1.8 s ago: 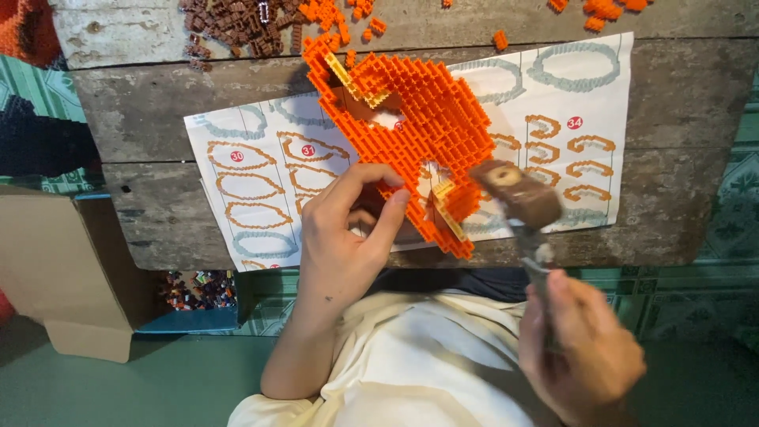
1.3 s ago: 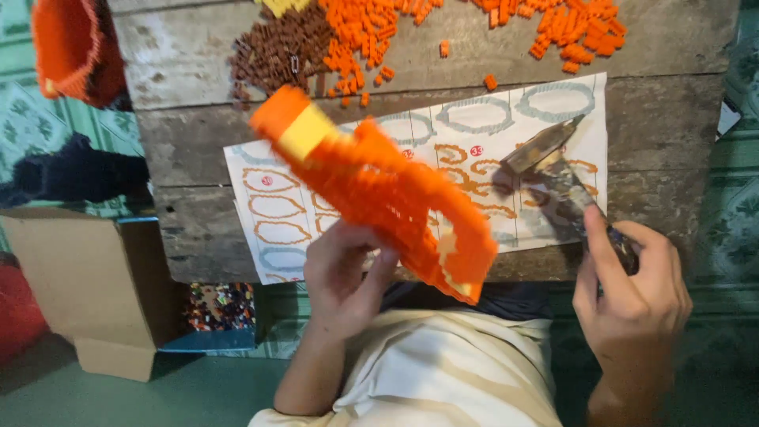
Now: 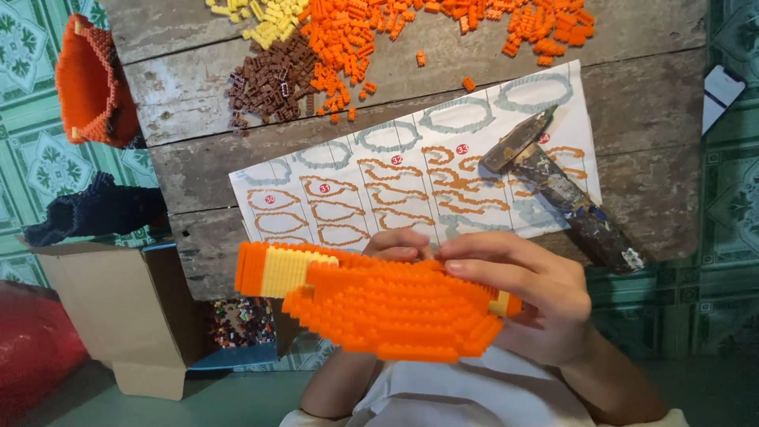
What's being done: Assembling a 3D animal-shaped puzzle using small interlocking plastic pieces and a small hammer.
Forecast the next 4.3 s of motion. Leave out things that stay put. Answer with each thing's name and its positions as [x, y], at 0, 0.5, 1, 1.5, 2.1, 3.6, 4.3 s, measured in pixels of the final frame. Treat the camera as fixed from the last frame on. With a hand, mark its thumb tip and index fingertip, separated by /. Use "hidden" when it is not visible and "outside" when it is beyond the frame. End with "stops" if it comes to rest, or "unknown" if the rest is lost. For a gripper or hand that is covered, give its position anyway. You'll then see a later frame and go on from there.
orange and yellow brick model: [385, 299] [385, 296] [385, 292] [377, 286] [373, 292] [360, 344] [372, 325]
left hand: [389, 280]/[411, 254] [403, 290]/[421, 261] [404, 295]/[416, 261] [421, 294]/[420, 252] [386, 284]/[404, 256] [301, 343]/[356, 285] [340, 339]/[358, 283]
right hand: [465, 309]/[453, 269] [451, 301]/[452, 258] [447, 295]/[455, 260] [440, 295]/[448, 259] [440, 299]/[442, 260] [459, 363]/[451, 341] [456, 323]/[435, 273]

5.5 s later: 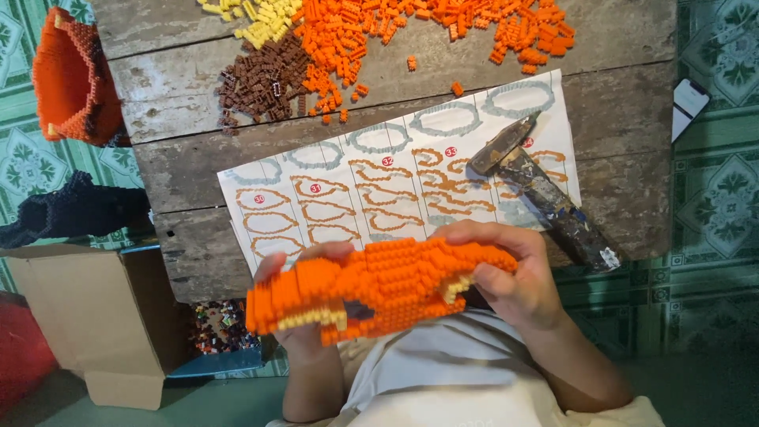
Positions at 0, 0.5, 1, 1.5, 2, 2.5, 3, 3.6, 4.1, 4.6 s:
orange and yellow brick model: [385, 286] [394, 298] [431, 270] [424, 267] [423, 280] [417, 282] [406, 279] [400, 281] [408, 275] [409, 278]
left hand: [307, 322]/[270, 251] [300, 328]/[296, 287] [340, 319]/[329, 244] [319, 284]/[323, 239] [311, 268]/[322, 240] [386, 344]/[365, 288] [395, 313]/[421, 282] [405, 315]/[421, 276] [401, 275]/[419, 257] [394, 286]/[420, 263]
right hand: [477, 268]/[453, 235] [485, 278]/[460, 251] [523, 275]/[514, 238] [522, 294]/[517, 211] [509, 250]/[499, 214] [504, 247]/[495, 218] [480, 258]/[476, 230] [469, 271]/[465, 239] [444, 302]/[440, 256] [439, 314]/[440, 272]

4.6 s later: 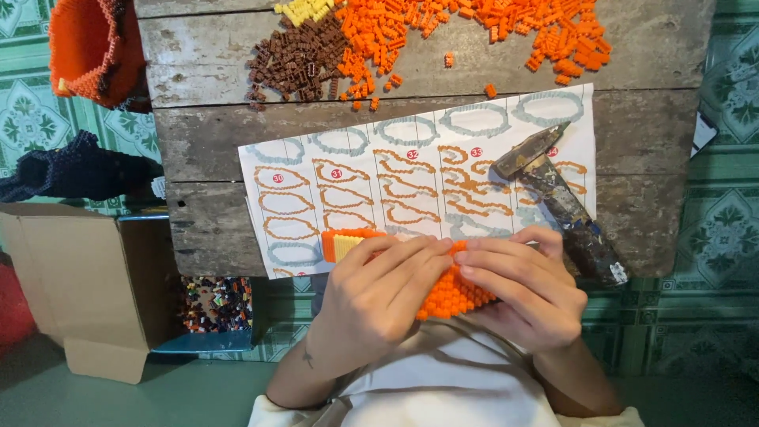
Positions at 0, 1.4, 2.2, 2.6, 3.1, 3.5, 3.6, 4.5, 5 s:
orange and yellow brick model: [434, 272] [443, 282] [439, 288] [407, 236] [367, 244] [412, 284] [412, 285] [421, 271] [419, 266]
left hand: [423, 277]/[447, 258] [421, 319]/[427, 304] [404, 311]/[424, 301] [347, 223]/[342, 206] [449, 236]/[403, 196] [374, 314]/[250, 224] [369, 319]/[265, 237] [366, 292]/[332, 259] [372, 292]/[345, 260]
right hand: [460, 310]/[463, 269] [499, 296]/[495, 294] [493, 308]/[492, 302] [489, 310]/[525, 228] [410, 301]/[426, 264] [456, 313]/[469, 289] [459, 318]/[469, 292] [458, 303]/[473, 274] [455, 296]/[467, 270]

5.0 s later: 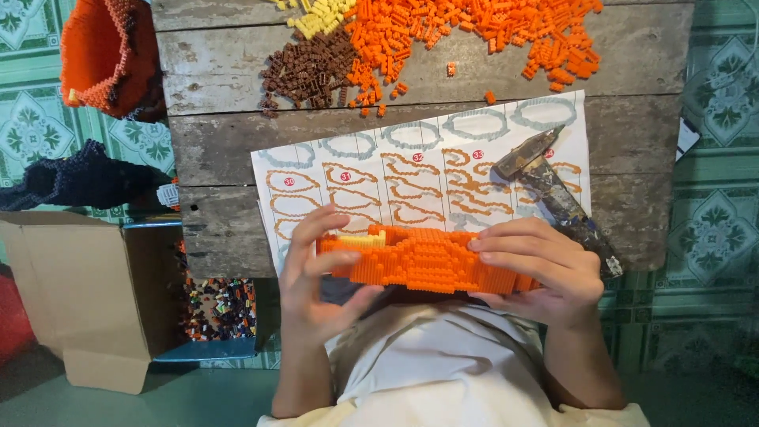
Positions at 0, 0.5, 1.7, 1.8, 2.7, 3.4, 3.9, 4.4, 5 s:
left hand: [384, 286]/[359, 255] [426, 297]/[421, 287] [439, 281]/[438, 280] [435, 285]/[442, 281] [427, 283]/[439, 276] [417, 280]/[426, 284] [413, 298]/[390, 272] [437, 291]/[434, 290] [414, 285]/[418, 273]
right hand: [465, 287]/[476, 262] [463, 291]/[476, 259] [459, 297]/[473, 264] [459, 297]/[474, 263] [458, 294]/[472, 261] [478, 296]/[473, 271] [483, 299]/[481, 271] [483, 303]/[481, 270] [479, 294]/[480, 272]

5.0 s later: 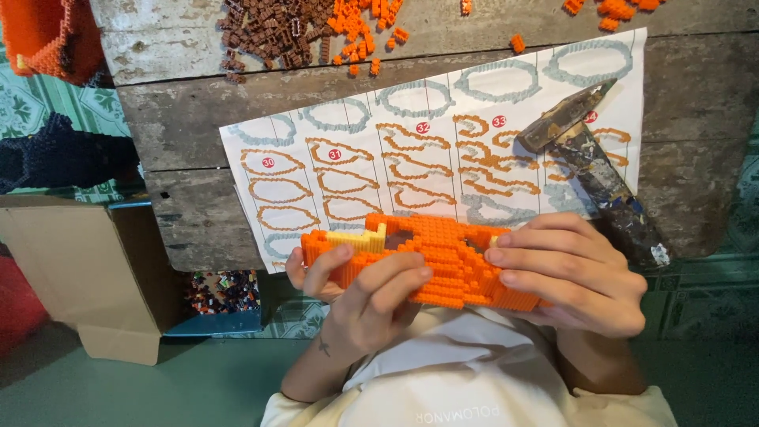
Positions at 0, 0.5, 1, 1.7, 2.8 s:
left hand: [418, 289]/[424, 273] [461, 308]/[424, 281] [459, 312]/[443, 295] [437, 308]/[429, 288] [436, 297]/[438, 277]
right hand: [496, 300]/[498, 273] [511, 309]/[504, 265] [490, 295]/[486, 273] [467, 294]/[460, 284] [462, 295]/[456, 283]

